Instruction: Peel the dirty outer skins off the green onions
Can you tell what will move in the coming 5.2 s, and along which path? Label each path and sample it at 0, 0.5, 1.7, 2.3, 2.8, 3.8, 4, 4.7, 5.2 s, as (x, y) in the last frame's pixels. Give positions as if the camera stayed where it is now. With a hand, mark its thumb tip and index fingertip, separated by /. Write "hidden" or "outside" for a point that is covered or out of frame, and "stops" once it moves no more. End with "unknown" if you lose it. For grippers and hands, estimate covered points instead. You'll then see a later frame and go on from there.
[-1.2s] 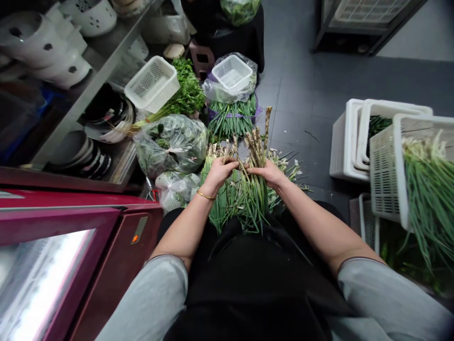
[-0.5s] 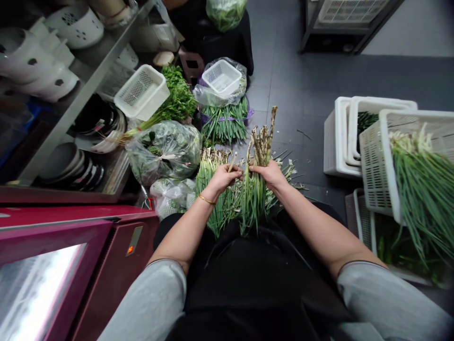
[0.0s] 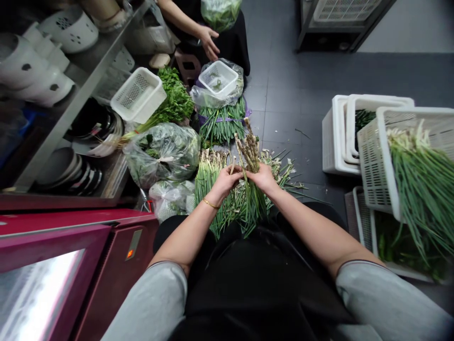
bunch of green onions: (253, 180) (262, 173) (279, 183) (275, 184) (255, 178) (292, 164) (283, 169) (273, 170) (250, 182)
single green onion: (245, 185) (236, 189) (255, 179) (257, 177) (239, 191) (224, 183) (223, 183) (217, 188) (222, 183)
left hand: (246, 174)/(241, 171) (238, 162)/(239, 167) (220, 161)/(218, 164) (263, 172)/(257, 171) (248, 177)/(242, 179) (238, 175)/(235, 180) (236, 175)/(235, 179) (229, 172)/(228, 180) (240, 168)/(235, 169)
right hand: (242, 172)/(246, 171) (247, 164)/(253, 164) (269, 189)/(270, 186) (262, 183)/(264, 179) (241, 170)/(248, 171) (292, 142)/(291, 143) (271, 152)/(276, 149) (259, 157)/(261, 155) (238, 180)/(241, 176)

